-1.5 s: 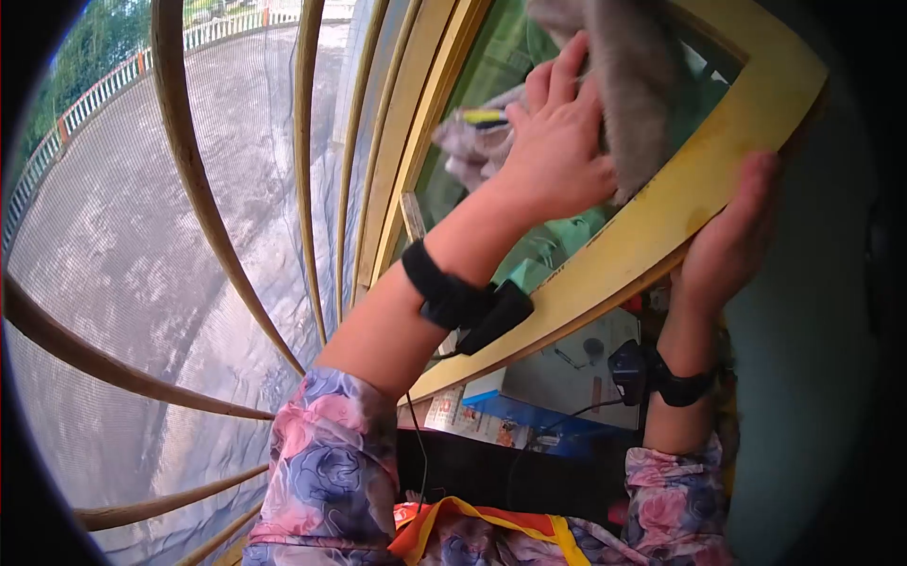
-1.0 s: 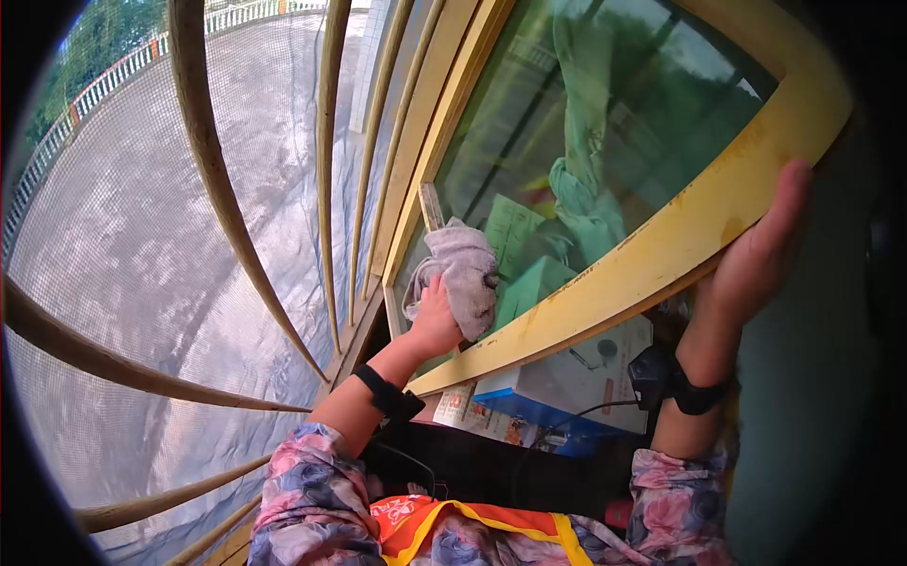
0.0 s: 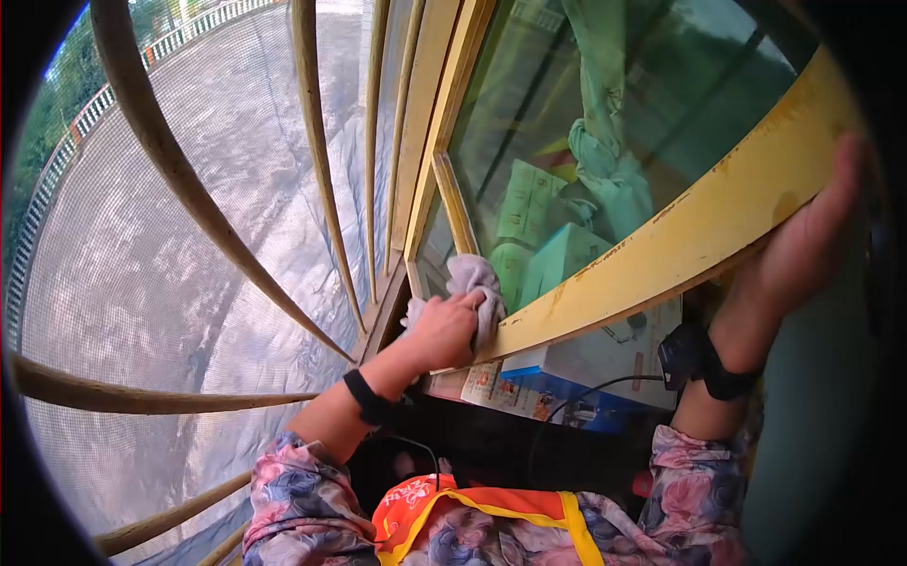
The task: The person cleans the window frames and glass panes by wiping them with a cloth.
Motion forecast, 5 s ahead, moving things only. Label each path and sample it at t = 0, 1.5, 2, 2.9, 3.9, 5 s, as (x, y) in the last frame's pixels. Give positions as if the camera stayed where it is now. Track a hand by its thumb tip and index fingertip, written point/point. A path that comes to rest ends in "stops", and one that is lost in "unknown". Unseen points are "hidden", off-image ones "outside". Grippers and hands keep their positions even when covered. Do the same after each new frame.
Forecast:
grey cleaning cloth: (472, 294) (448, 338) (676, 65) (650, 142) outside outside
yellow wooden window sash with glass panes: (546, 198) (575, 178) (619, 127) (696, 98) (681, 68) (700, 77)
left hand: (461, 336)/(462, 324) (458, 331)/(475, 318) (716, 126)/(698, 57) (701, 260)/(698, 191) outside outside
right hand: (852, 146)/(828, 120) (844, 128)/(818, 93) (853, 158)/(828, 106) (850, 155)/(826, 118) (830, 211)/(844, 159) (847, 183)/(825, 118)

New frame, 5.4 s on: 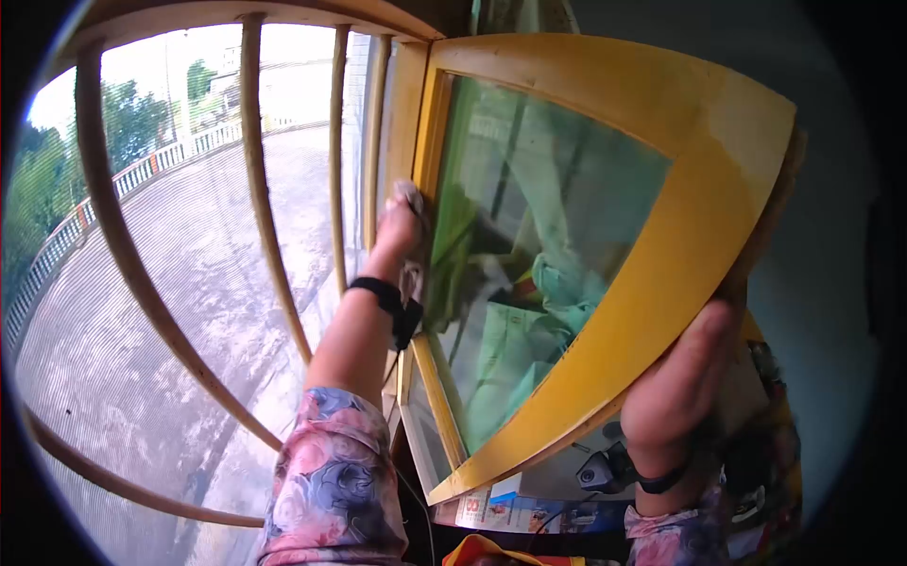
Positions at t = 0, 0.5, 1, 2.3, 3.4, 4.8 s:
grey cleaning cloth: (408, 205) (408, 378) (397, 455) (433, 472) (431, 416) (410, 421)
yellow wooden window sash with glass panes: (503, 304) (476, 350) (487, 402) (456, 391) (464, 394) (457, 392)
left hand: (408, 203)/(405, 204) (409, 368)/(403, 363) (386, 427)/(374, 419) (431, 461)/(420, 460) (432, 414)/(426, 407) (412, 413)/(406, 409)
right hand: (718, 310)/(696, 244) (733, 307)/(692, 242) (720, 291)/(689, 255) (693, 355)/(642, 260) (655, 403)/(645, 291) (458, 479)/(506, 439)

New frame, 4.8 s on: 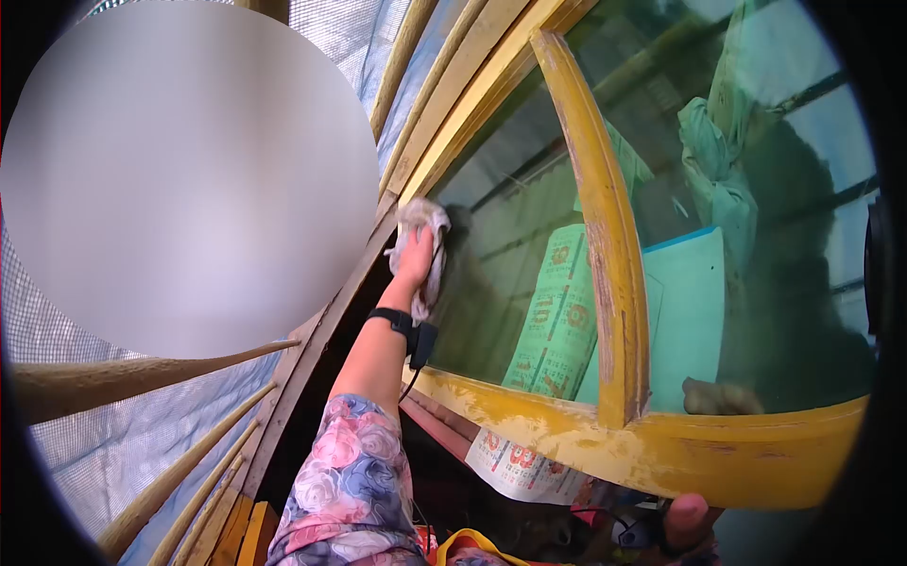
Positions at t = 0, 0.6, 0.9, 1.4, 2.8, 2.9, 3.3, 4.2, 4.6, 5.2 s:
grey cleaning cloth: (424, 243) (424, 287) (493, 222) (435, 188) (401, 348) (425, 323) (374, 336) (409, 228) (399, 287) (344, 340)
yellow wooden window sash with glass panes: (694, 226) (690, 221) (686, 224) (694, 239) (690, 257) (695, 252) (705, 248) (719, 238) (718, 259) (703, 251)
left hand: (435, 231)/(420, 221) (430, 273)/(417, 274) (499, 227)/(475, 200) (433, 189)/(438, 185) (401, 335)/(403, 326) (434, 317)/(418, 299) (405, 333)/(401, 316) (413, 234)/(405, 226) (400, 297)/(397, 291) (391, 371)/(391, 360)
right hand: (696, 507)/(734, 385) (691, 491)/(718, 391) (697, 486)/(721, 387) (672, 520)/(710, 382) (686, 512)/(736, 384) (689, 517)/(748, 389) (715, 512)/(758, 397) (709, 482)/(697, 370) (678, 468)/(699, 356) (725, 461)/(734, 377)

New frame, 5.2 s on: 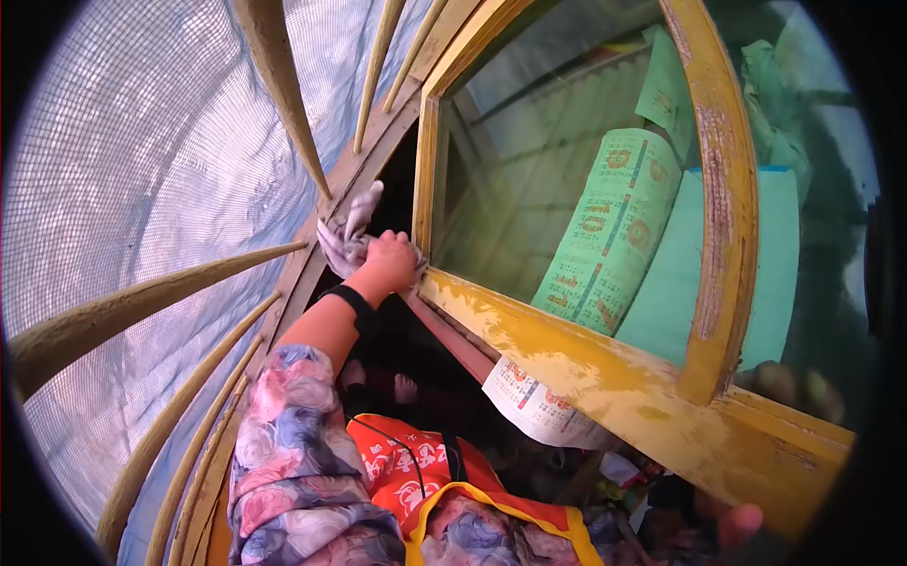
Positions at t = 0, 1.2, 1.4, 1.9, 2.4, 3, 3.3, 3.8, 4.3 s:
grey cleaning cloth: (354, 241) outside hidden hidden hidden hidden hidden hidden hidden
left hand: (406, 277)/(407, 264) outside unknown
right hand: (801, 464)/(814, 358) outside unknown

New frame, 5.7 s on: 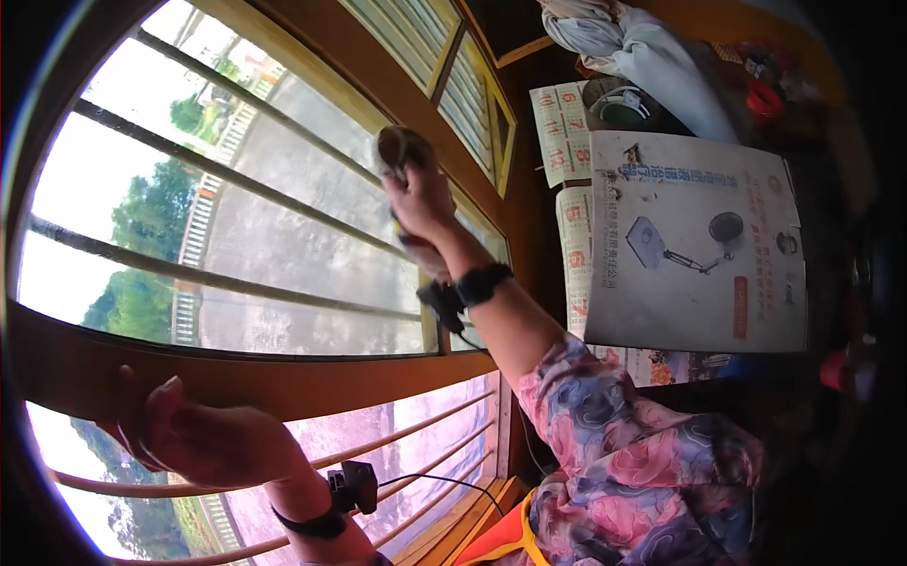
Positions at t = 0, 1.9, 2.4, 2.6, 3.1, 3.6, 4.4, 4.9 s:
grey cleaning cloth: (402, 163) hidden hidden hidden (489, 341) (509, 368) (525, 352) (472, 417)
yellow wooden window sash with glass panes: (305, 233) hidden hidden hidden (396, 277) (378, 264) (377, 275) (367, 297)

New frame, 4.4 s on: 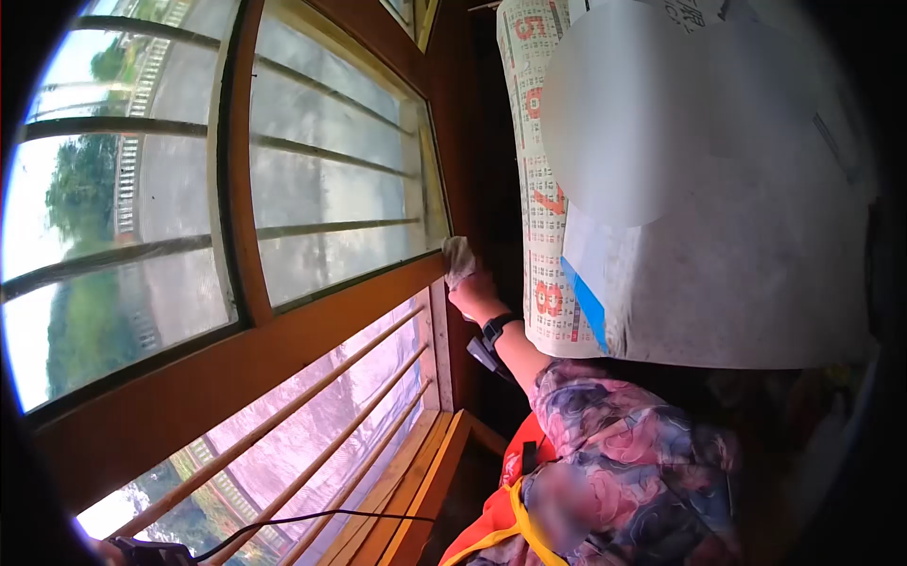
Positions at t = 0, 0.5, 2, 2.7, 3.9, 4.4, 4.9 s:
grey cleaning cloth: (459, 260) (351, 413) hidden (254, 2) outside (257, 24) (256, 226)
right hand: (459, 290)/(471, 262) (377, 455)/(345, 415) unknown

